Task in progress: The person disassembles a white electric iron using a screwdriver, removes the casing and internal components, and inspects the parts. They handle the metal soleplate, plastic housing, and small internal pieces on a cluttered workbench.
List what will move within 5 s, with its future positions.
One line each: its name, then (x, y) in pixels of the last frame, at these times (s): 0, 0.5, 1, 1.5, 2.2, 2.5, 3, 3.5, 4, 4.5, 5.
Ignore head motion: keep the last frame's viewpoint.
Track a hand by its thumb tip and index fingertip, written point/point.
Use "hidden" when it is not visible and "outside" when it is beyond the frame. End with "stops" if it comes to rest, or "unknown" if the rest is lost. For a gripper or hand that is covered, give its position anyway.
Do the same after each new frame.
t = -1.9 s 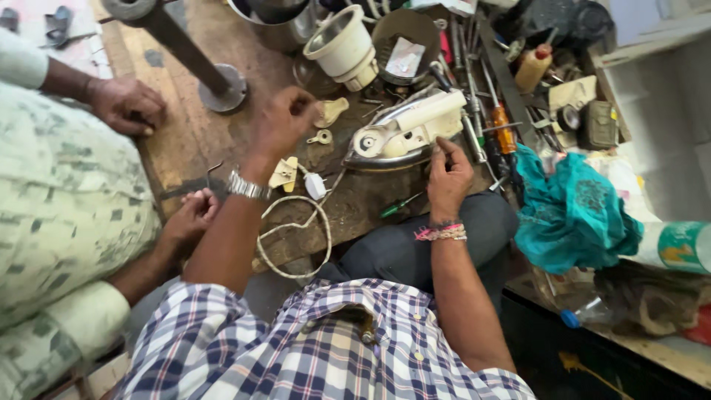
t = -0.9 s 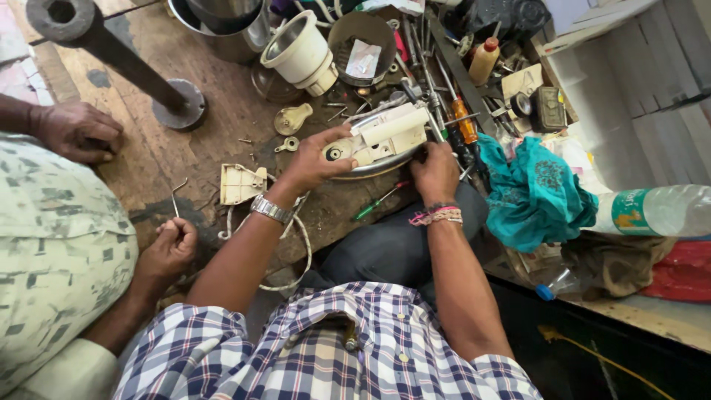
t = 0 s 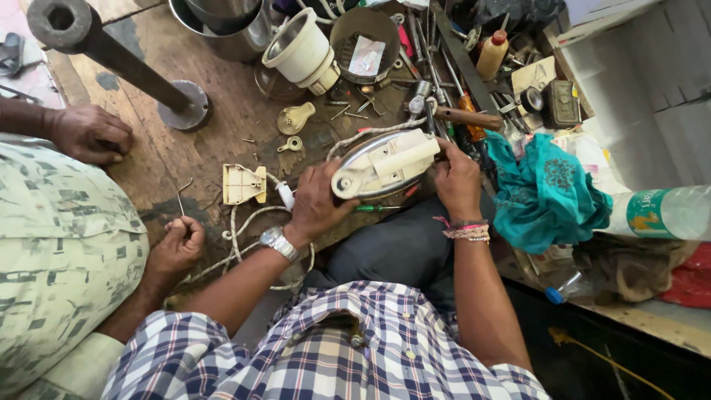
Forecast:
white electric iron: (384, 166) (387, 146) (394, 136) (395, 135) (397, 136) (392, 143) (378, 151) (385, 147) (396, 136) (400, 134) (403, 131)
cream plastic cover plate: (243, 183) (243, 183) (243, 183) (251, 192) (272, 194) stops
thin bent metal rod: (180, 197) (180, 197) (180, 197) (185, 202) (192, 209) (195, 212) (264, 184) (342, 152) (339, 155) (336, 159) (333, 162)
left hand: (354, 207)/(336, 162) (366, 193)/(347, 149) (335, 170)/(339, 144) (267, 174)/(228, 148) (200, 171)/(193, 162) (193, 168)/(185, 156) (290, 163)/(292, 158) (341, 160)/(338, 153) (365, 167)/(357, 147) (361, 167)/(362, 142) (343, 156)/(345, 163)
right hand: (444, 159)/(437, 137) (425, 147)/(430, 118) (443, 140)/(452, 114) (447, 141)/(457, 117) (447, 142)/(463, 114) (438, 141)/(447, 116) (402, 140)/(395, 117) (405, 125)/(418, 101) (399, 151)/(405, 141) (371, 170)/(370, 155) (377, 158)/(378, 147)

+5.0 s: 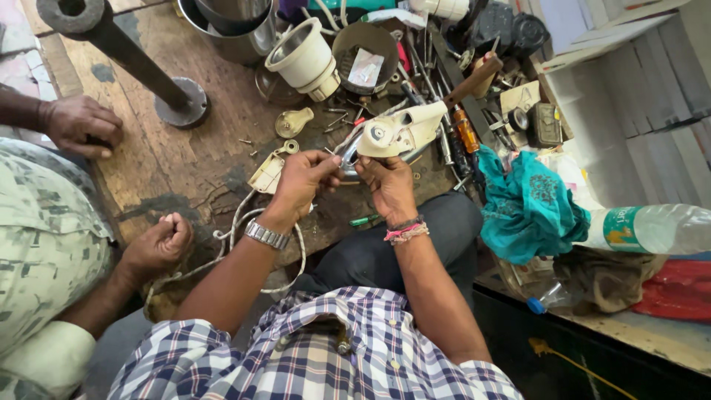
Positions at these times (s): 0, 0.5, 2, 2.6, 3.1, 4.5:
left hand: (340, 152)/(340, 159) (339, 160)/(335, 156) (356, 164)/(343, 170) (360, 167)/(351, 171) (353, 169)/(350, 165) (357, 166)/(348, 172)
right hand: (371, 158)/(373, 148) (386, 167)/(377, 156) (401, 175)/(390, 155) stops

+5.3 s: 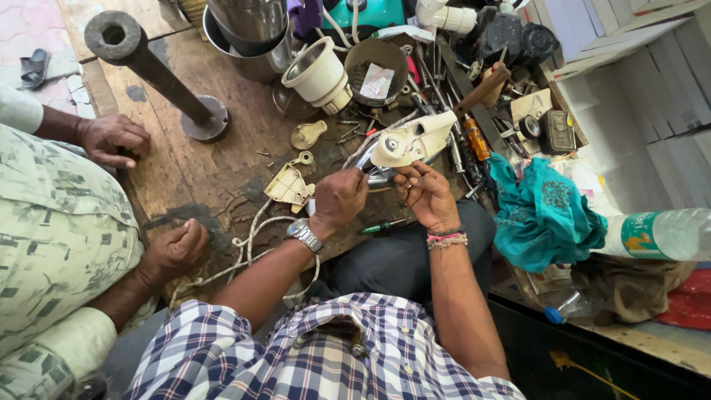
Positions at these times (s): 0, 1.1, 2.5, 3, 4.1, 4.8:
left hand: (371, 177)/(360, 183) (345, 141)/(344, 146) (352, 165)/(355, 164) (332, 140)/(333, 134) (272, 156)/(279, 150) (360, 146)/(361, 159)
right hand: (416, 180)/(404, 162) (417, 174)/(403, 161) (409, 172)/(400, 157) (411, 172)/(401, 157) (409, 173)/(399, 158) (398, 176)/(393, 159)

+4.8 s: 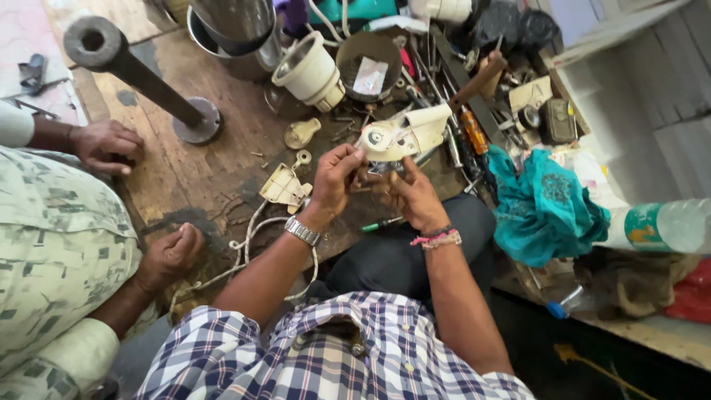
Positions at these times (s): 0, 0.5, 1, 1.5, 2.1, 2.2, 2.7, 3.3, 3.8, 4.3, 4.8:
cream teardrop-shaped plastic cap: (301, 133) (301, 133) (301, 133) (301, 133) (301, 133) (301, 133) (301, 133) (301, 136) (328, 83) (391, 121) (389, 134)
left hand: (354, 148)/(356, 160) (366, 156)/(360, 164) (370, 158)/(362, 164) (370, 158)/(364, 164) (369, 151)/(361, 162) (366, 152)/(360, 163) (311, 133)/(311, 135) (297, 141)/(288, 120) (320, 103)/(322, 89) (376, 127)/(383, 116) (355, 132)/(361, 122)
right hand: (395, 175)/(390, 158) (380, 193)/(374, 192) (382, 199)/(375, 184) (390, 183)/(385, 176) (386, 163)/(381, 160) (384, 162)/(379, 157) (383, 164)/(380, 158) (388, 165)/(383, 159) stops

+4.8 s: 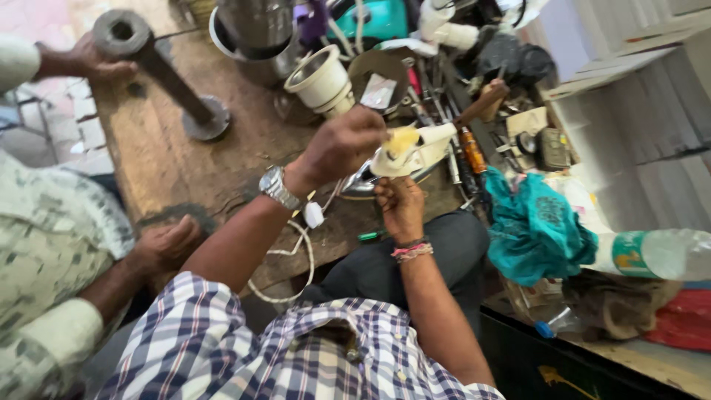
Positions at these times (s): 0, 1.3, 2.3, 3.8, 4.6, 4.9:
cream teardrop-shaped plastic cap: (400, 141) hidden (300, 137) stops
small cream plastic ring: hidden (315, 107) (356, 124) (346, 131) (344, 124) (345, 133)
left hand: (366, 138)/(373, 129) (315, 119)/(319, 121) (355, 137)/(355, 120) (345, 138)/(346, 136) stops

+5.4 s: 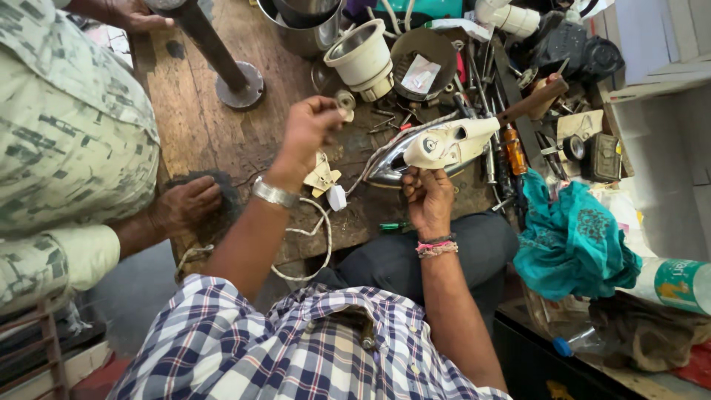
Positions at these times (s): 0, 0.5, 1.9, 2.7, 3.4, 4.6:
small cream plastic ring: (345, 102) (355, 145) (343, 142) stops
left hand: (350, 117)/(349, 114) (348, 146)/(344, 141) (424, 128)/(420, 117) (421, 148)/(416, 142) (413, 134)/(406, 129) (401, 163)/(398, 155)
right hand: (425, 167)/(421, 162) (423, 168)/(419, 162) (420, 164)/(416, 157) (415, 170)/(413, 164) (431, 170)/(429, 164) (442, 170)/(446, 164)

